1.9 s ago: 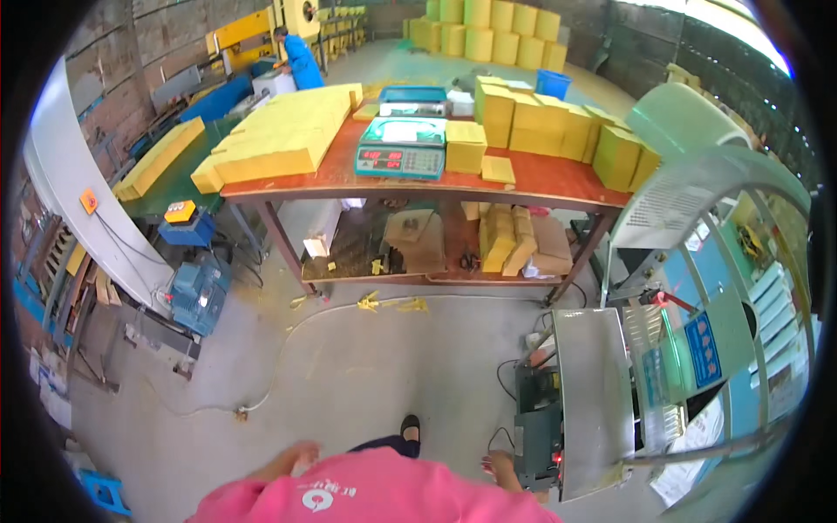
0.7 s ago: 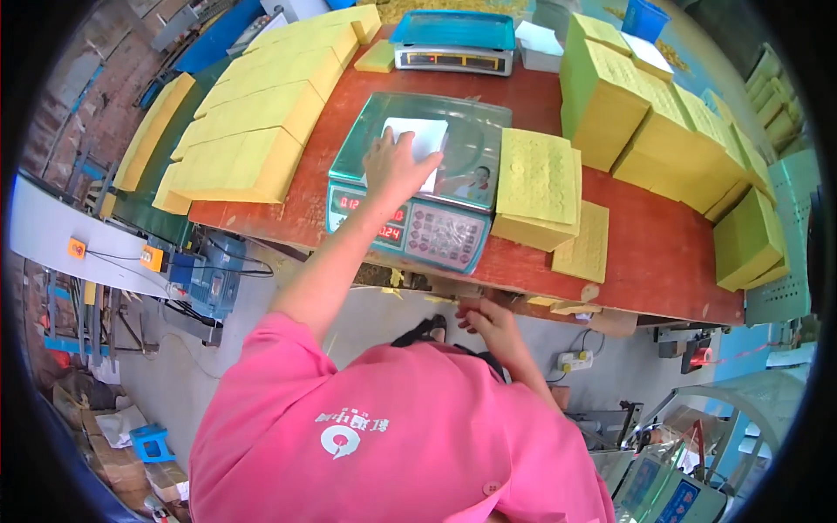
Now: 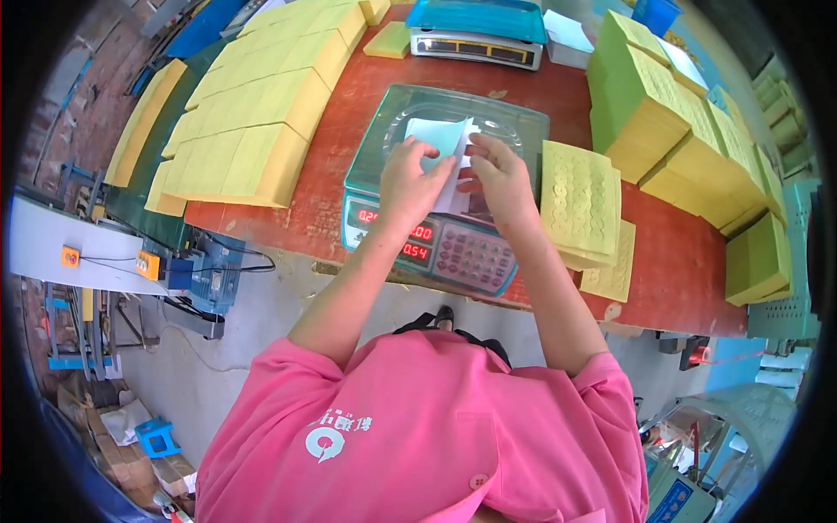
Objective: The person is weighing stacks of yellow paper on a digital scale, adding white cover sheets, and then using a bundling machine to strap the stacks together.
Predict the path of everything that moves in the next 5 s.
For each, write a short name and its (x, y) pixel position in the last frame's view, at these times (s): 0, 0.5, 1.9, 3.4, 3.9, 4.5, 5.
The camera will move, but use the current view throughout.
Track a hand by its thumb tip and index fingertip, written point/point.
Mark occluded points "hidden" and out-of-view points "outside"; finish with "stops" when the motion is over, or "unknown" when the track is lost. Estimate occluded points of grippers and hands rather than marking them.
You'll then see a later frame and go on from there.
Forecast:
white cover sheet: (438, 154) (441, 165) (438, 169) (430, 169) (436, 163) (437, 153) (439, 153)
left hand: (448, 161)/(433, 156) (427, 158)/(427, 164) (444, 160)/(438, 152) (439, 166)/(442, 154) (445, 164)/(442, 157) (459, 168)/(440, 158) (454, 170)/(438, 158)
right hand: (476, 159)/(471, 140) (479, 154)/(482, 130) (480, 166)/(478, 147) (487, 135)/(485, 122) (482, 125)/(474, 113) (464, 152)/(459, 141) (460, 151)/(455, 141)

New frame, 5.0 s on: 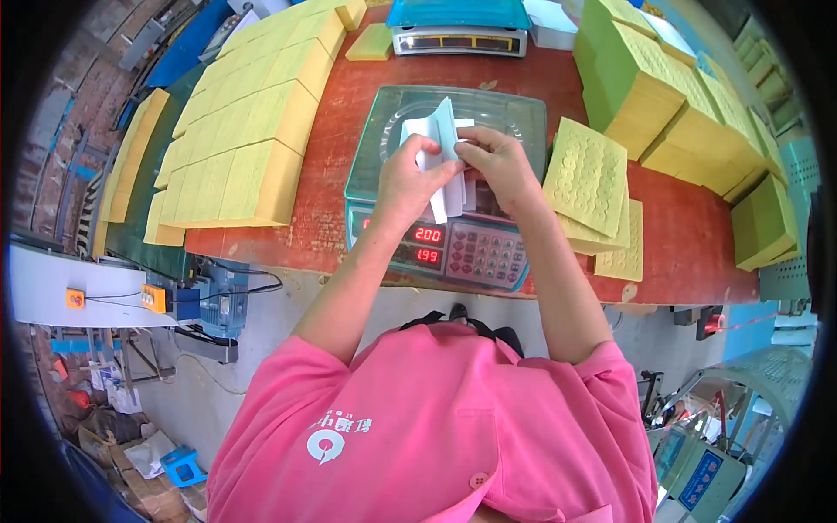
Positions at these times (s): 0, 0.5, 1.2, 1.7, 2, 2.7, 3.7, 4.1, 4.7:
thick stack of yellow paper: (762, 225) (762, 225) (762, 225) (762, 225) (762, 225) (762, 225) (766, 233) (757, 218) (708, 274)
white cover sheet: (438, 152) (435, 153) (432, 168) (447, 202) (692, 235) (775, 198) (775, 204) (765, 200) (755, 268)
white cover sheet: hidden (453, 173) (451, 166) (577, 151) (688, 248) (698, 246) (730, 286) (737, 247) (669, 348)
left hand: (455, 167)/(437, 156) (449, 163)/(439, 155) (424, 163)/(427, 155) (413, 175)/(418, 136) (690, 179)/(692, 180) (770, 182)/(768, 177) (786, 191)/(780, 181) (774, 202)/(767, 192) (754, 265)/(768, 255)
right hand: (460, 146)/(453, 137) (458, 148)/(450, 138) (448, 157)/(460, 152) (623, 179)/(628, 180) (703, 265)/(701, 266) (706, 258)/(706, 260) (739, 281)/(741, 278) (744, 265)/(748, 259) (681, 327)/(672, 329)

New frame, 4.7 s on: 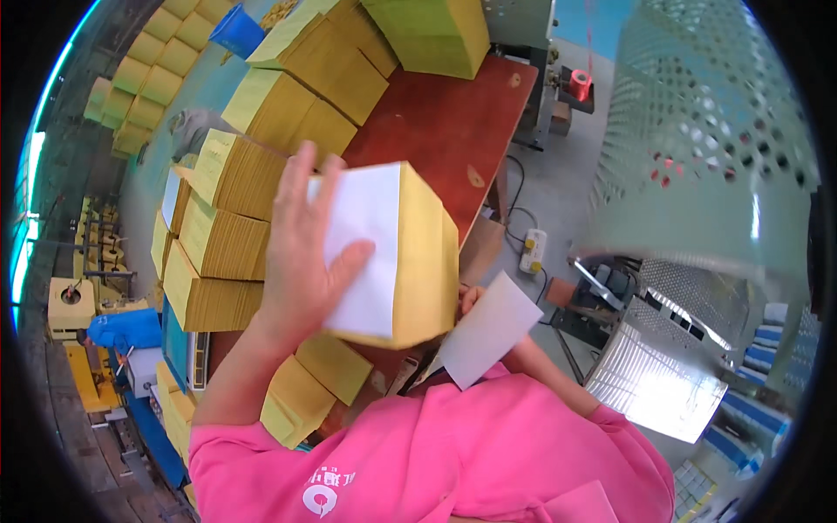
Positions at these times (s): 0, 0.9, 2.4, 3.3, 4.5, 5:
thick stack of yellow paper: (408, 255) (641, 369) (645, 373) (661, 382) (683, 374) (674, 389)
white cover sheet: (360, 248) (579, 361) hidden hidden hidden hidden
white cover sheet: (489, 329) (691, 437) (686, 388) hidden hidden hidden
left hand: (359, 243)/(356, 187) (594, 366)/(595, 340) (615, 355)/(615, 350) (638, 356)/(637, 348) (657, 381)/(662, 352) (666, 371)/(665, 372)
right hand: (475, 297)/(471, 311) (694, 424)/(691, 426) (685, 395)/(684, 386) (701, 402)/(696, 392) (720, 398)/(725, 379) (723, 394)/(709, 392)

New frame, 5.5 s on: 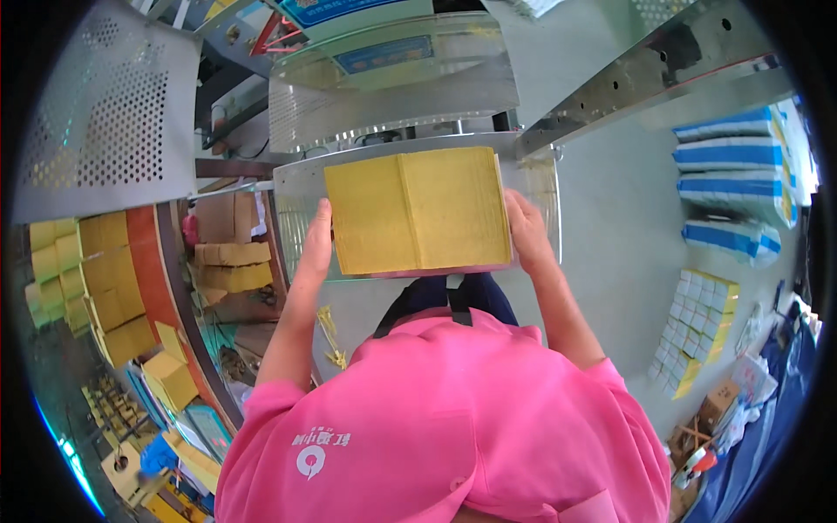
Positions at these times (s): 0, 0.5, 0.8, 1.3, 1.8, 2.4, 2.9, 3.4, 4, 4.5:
thick stack of yellow paper: (417, 212) (417, 213) (417, 213) (424, 137) (432, 124) (437, 121) (441, 117) (424, 206) (426, 214) (409, 233)
white cover sheet: hidden hidden hidden hidden hidden hidden hidden (490, 175) (475, 190) (464, 201)
left hand: (322, 203)/(347, 202) (327, 209)/(355, 198) (335, 211)/(359, 195) (354, 143)/(372, 129) (369, 127)/(379, 115) (383, 121)/(392, 117) (381, 114)/(397, 115) (368, 215)/(366, 222) (347, 192)/(374, 188) (352, 206)/(369, 204)
right hand: (506, 194)/(489, 197) (503, 188)/(486, 175) (504, 193)/(488, 180) (513, 117)/(495, 104) (508, 111)/(490, 109) (503, 113)/(486, 107) (496, 112)/(482, 109) (476, 196)/(483, 176) (505, 184)/(486, 173) (471, 216)/(465, 209)

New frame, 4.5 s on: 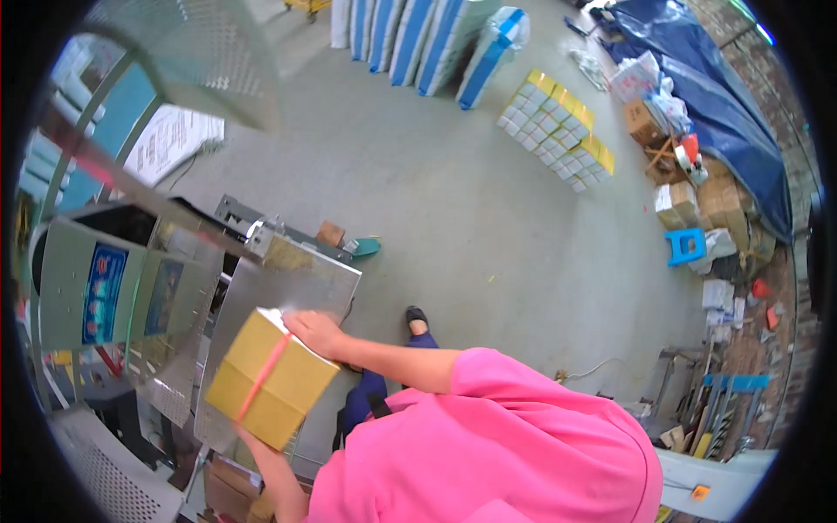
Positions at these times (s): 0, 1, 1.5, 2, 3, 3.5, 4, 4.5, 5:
thick stack of yellow paper: (271, 379) (581, 199) (612, 152) (607, 154) (601, 146) hidden hidden hidden hidden
white cover sheet: (277, 320) hidden hidden (605, 143) hidden hidden hidden hidden hidden
left hand: (237, 402)/(246, 389) (553, 153)/(556, 165) (585, 121)/(593, 134) (585, 153)/(589, 157) (582, 223)/(575, 240) (587, 306)/(574, 314) (592, 368)/(590, 363) (513, 472)/(514, 465) outside
right hand: (288, 323)/(287, 322) (597, 208)/(582, 207) (627, 156)/(617, 157) (608, 141)/(602, 145) (611, 148)/(609, 149) (554, 190)/(552, 188) (475, 262)/(472, 259) (438, 382)/(435, 381) (374, 507)/(375, 502)

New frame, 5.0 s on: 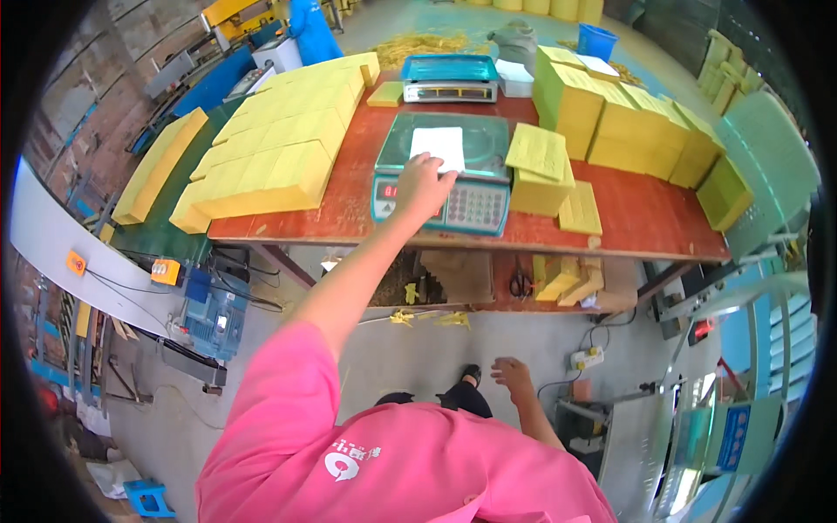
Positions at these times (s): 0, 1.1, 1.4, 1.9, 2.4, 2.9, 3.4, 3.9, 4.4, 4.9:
white cover sheet: (438, 148) (452, 156) (438, 140) (441, 141) (430, 139) (432, 140) (433, 141) (443, 136) (423, 116) (618, 127)
white cover sheet: hidden hidden hidden hidden hidden (453, 157) (457, 161) (458, 156) (512, 144) (641, 239)
left hand: (459, 178)/(446, 167) (447, 210)/(459, 183) (432, 180)/(440, 170) (428, 145)/(437, 160) (444, 141)/(444, 155) (443, 144)/(443, 155) (442, 151)/(441, 157) (442, 150)/(443, 157) (392, 120)/(404, 118) (585, 102)/(585, 102)
right hand: (500, 363)/(495, 363) (477, 209)/(471, 201) (469, 185)/(461, 181) (470, 155)/(473, 149) (456, 150)/(450, 148) (459, 149)/(456, 150) (463, 160)/(468, 166) (448, 162)/(454, 166) (539, 164)/(537, 171) (655, 248)/(658, 246)

